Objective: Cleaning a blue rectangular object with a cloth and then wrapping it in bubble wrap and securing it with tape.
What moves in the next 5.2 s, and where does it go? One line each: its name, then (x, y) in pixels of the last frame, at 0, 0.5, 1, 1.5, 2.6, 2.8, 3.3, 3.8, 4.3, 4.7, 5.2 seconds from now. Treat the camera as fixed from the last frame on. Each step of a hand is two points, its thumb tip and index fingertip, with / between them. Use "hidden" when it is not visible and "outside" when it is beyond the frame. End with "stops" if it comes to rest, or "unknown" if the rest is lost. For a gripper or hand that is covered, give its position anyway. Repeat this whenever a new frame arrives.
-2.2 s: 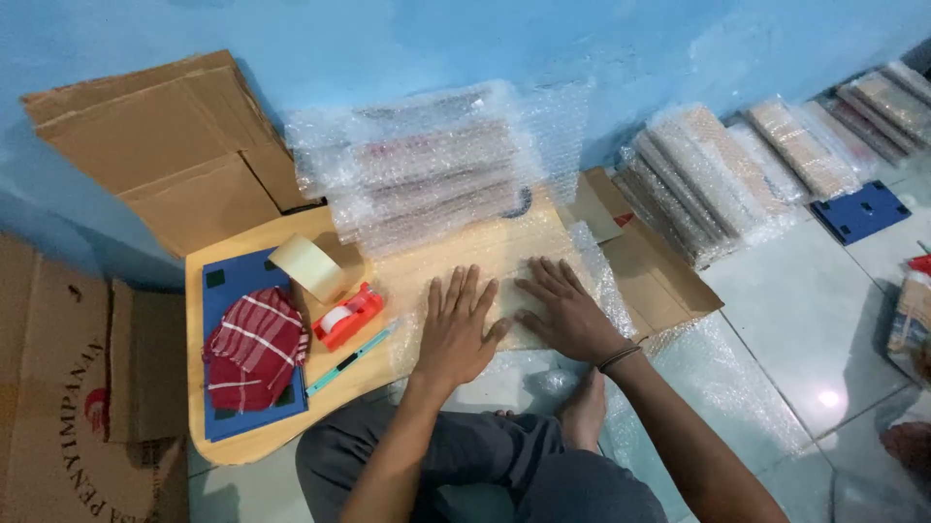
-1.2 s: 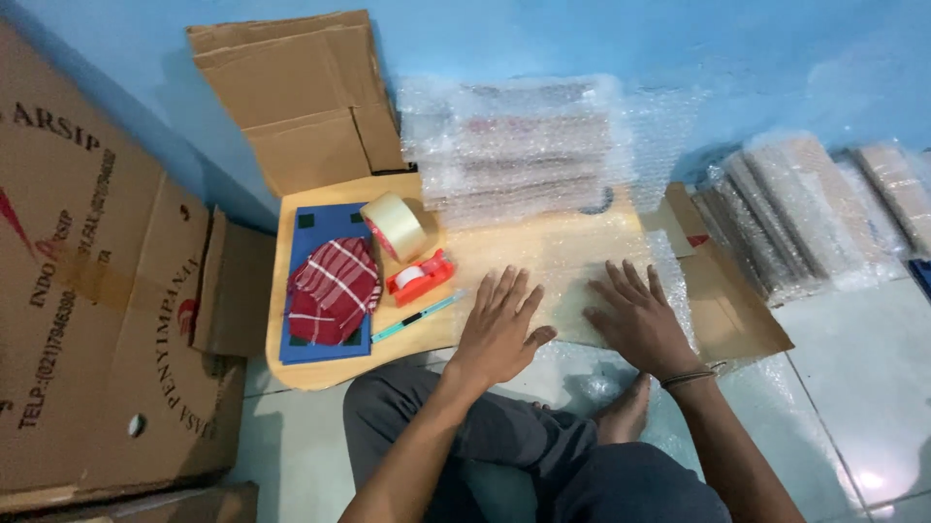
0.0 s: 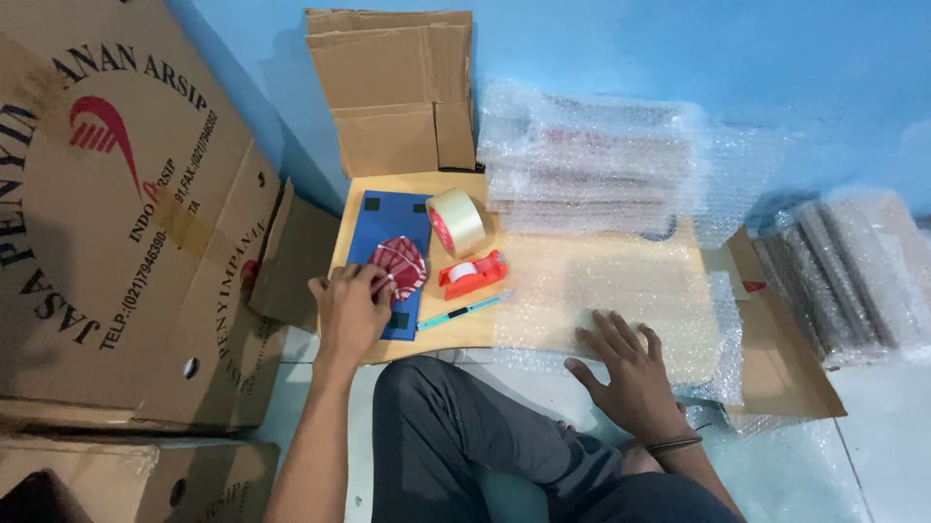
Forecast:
red plaid cloth: (396, 269) (349, 203) (399, 171) (396, 186) stops
blue-backed rectangular mirror: (387, 237) (387, 237) (387, 237) (387, 259) (358, 277) (344, 286) (554, 304) (626, 313) (654, 301) (644, 302) (633, 305)
left hand: (385, 288)/(381, 280) (352, 226)/(344, 218) (389, 189)/(384, 152) (434, 286)/(359, 242) (393, 320)/(336, 278) (363, 336)/(310, 295) (470, 363)/(504, 320) (514, 246)/(576, 299) (564, 294)/(573, 289) (565, 289)/(546, 259) (564, 295)/(542, 268)
right hand: (569, 367)/(582, 334) (582, 372)/(593, 340) (585, 374)/(592, 344) (579, 374)/(594, 347) (582, 376)/(594, 346) (587, 373)/(597, 343) (658, 309)/(664, 261) (733, 319)/(727, 314) (747, 322)/(736, 323) (720, 330)/(717, 331) (709, 340)/(708, 335)

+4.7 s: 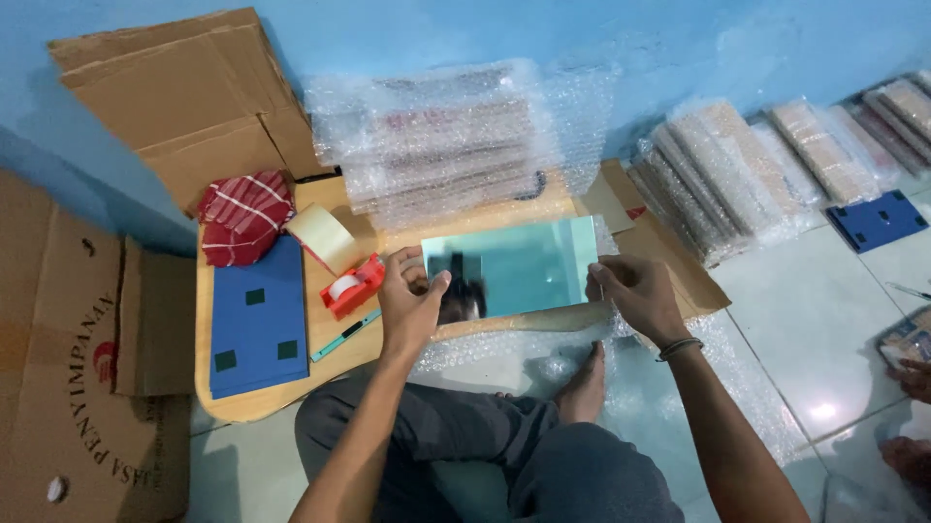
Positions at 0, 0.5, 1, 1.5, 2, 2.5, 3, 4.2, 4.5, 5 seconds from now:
blue-backed rectangular mirror: (511, 270) (502, 276) (504, 278) (503, 279) (504, 281) (502, 281) (503, 282) (504, 288) (510, 282) (510, 282)
left hand: (443, 276)/(418, 250) (442, 283)/(414, 261) (442, 282)/(417, 262) (444, 285)/(430, 273) (441, 282)/(432, 285) (440, 284)/(431, 290) (440, 285)/(431, 292) (438, 287)/(430, 295) (443, 287)/(431, 290) (414, 321)/(395, 306)
right hand: (591, 270)/(591, 270) (588, 280)/(588, 274) (587, 277)/(586, 273) (584, 281)/(586, 273) (582, 273)/(596, 262) (531, 301)/(532, 288) (534, 296)/(541, 285) (544, 332)/(536, 328) (566, 344)/(555, 335) (534, 369)/(549, 354)

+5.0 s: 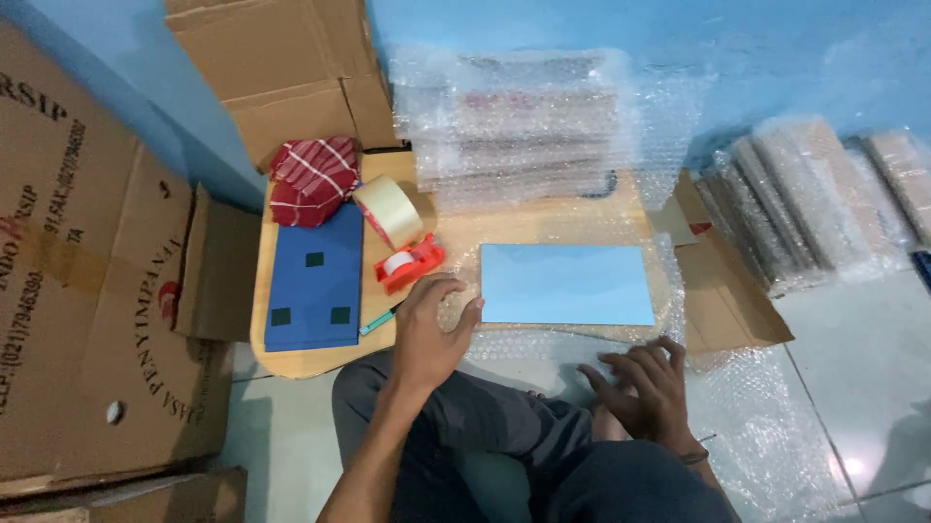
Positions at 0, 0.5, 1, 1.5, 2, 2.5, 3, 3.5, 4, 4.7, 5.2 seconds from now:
red plaid cloth: (313, 180) (313, 180) (313, 180) (320, 158) (393, 186) (550, 265) (645, 277) (544, 268) (579, 256) (548, 278) (565, 258)
left hand: (477, 305)/(461, 288) (399, 299)/(382, 259) (369, 300)/(348, 272) (321, 181)/(321, 172) (390, 214)/(393, 202) (597, 295)/(573, 255) (684, 316)/(673, 276) (579, 303)/(566, 267) (638, 284)/(598, 245) (584, 316)/(571, 267) (624, 288)/(585, 247)
right hand: (584, 374)/(603, 362) (599, 382)/(602, 370) (601, 398)/(608, 379) (609, 405)/(614, 386) (695, 364)/(717, 351) (683, 306)/(668, 314) (670, 312)/(656, 317) (670, 308)/(657, 326) (661, 308)/(650, 326) (661, 308)/(652, 331) (664, 310)/(652, 321)

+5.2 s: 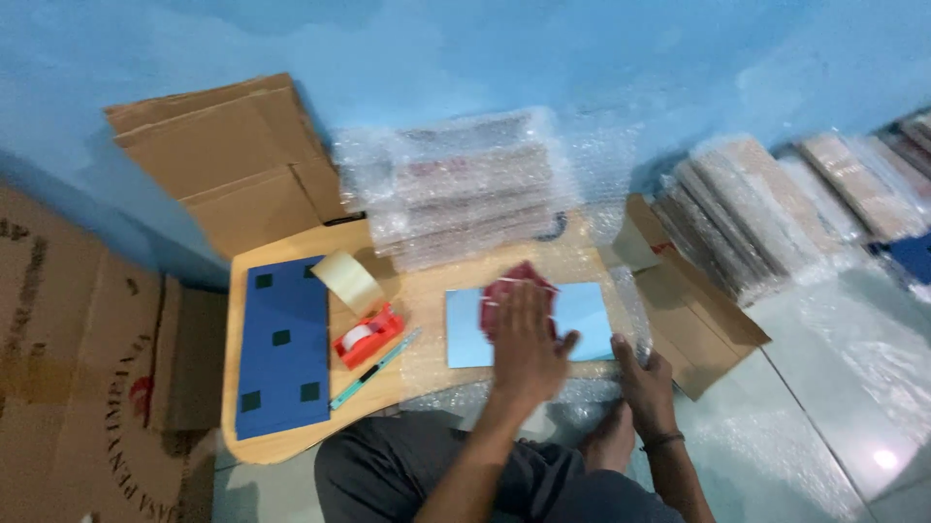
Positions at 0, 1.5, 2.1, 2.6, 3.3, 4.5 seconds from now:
red plaid cloth: (518, 304) (546, 330) (593, 295) (560, 334) (551, 301) (572, 308)
left hand: (577, 328)/(536, 290) (588, 374)/(559, 330) (638, 335)/(605, 296) (591, 389)/(575, 343) (608, 337)/(565, 290) (631, 352)/(596, 300)

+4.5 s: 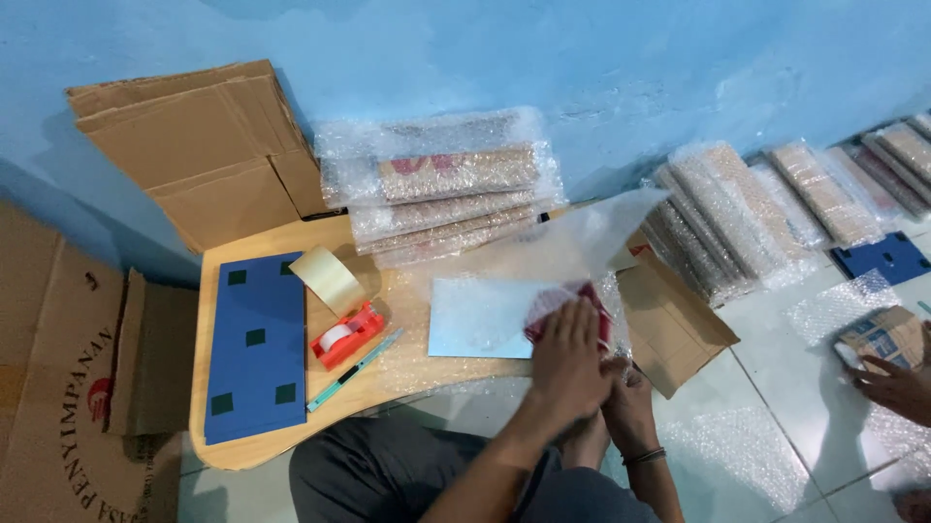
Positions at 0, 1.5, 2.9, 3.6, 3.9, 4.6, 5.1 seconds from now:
red plaid cloth: (566, 317) (555, 334) (539, 344) (493, 330) (493, 330) (493, 330) (500, 336)
clear bubble wrap sheet: (516, 283) (516, 283) (516, 283) (534, 267) (541, 255) (536, 263) (526, 269)
left hand: (622, 359)/(588, 306) (597, 376)/(578, 332) (583, 396)/(557, 337) (531, 280)/(500, 212) (514, 215)/(472, 151) (504, 263)/(501, 222) (520, 362)/(498, 319)
right hand: (619, 359)/(596, 375) (607, 368)/(594, 368) (604, 364)/(592, 370) (603, 365)/(594, 368) (604, 364)/(594, 369) (607, 376)/(611, 374) (635, 382)/(622, 377)

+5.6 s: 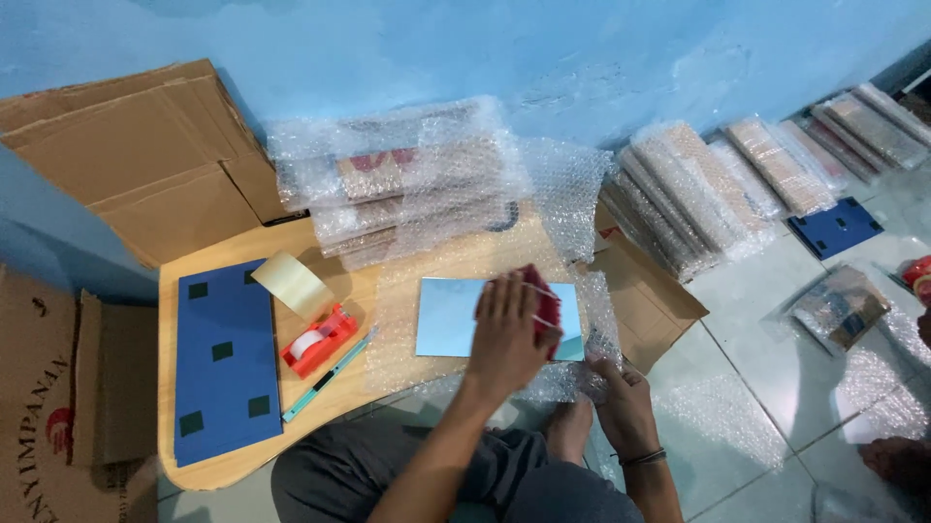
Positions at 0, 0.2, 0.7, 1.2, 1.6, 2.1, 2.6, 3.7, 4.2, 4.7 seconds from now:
red plaid cloth: (522, 305) (551, 325) (464, 312) (511, 301) (531, 334) (557, 314) (463, 317) (485, 345) (412, 322) (486, 326)
left hand: (560, 327)/(527, 281) (587, 355)/(560, 303) (487, 322)/(458, 289) (563, 315)/(515, 275) (560, 356)/(545, 318) (584, 336)/(563, 298) (491, 337)/(468, 303) (551, 380)/(521, 331) (487, 322)/(446, 292) (546, 365)/(515, 319)
right hand: (600, 364)/(588, 358) (600, 367)/(592, 364) (599, 365)/(589, 356) (592, 366)/(582, 363) (594, 367)/(585, 356) (595, 364)/(579, 361) (589, 364)/(578, 359) (582, 365)/(571, 364) (616, 367)/(584, 354) (535, 479)/(539, 468)

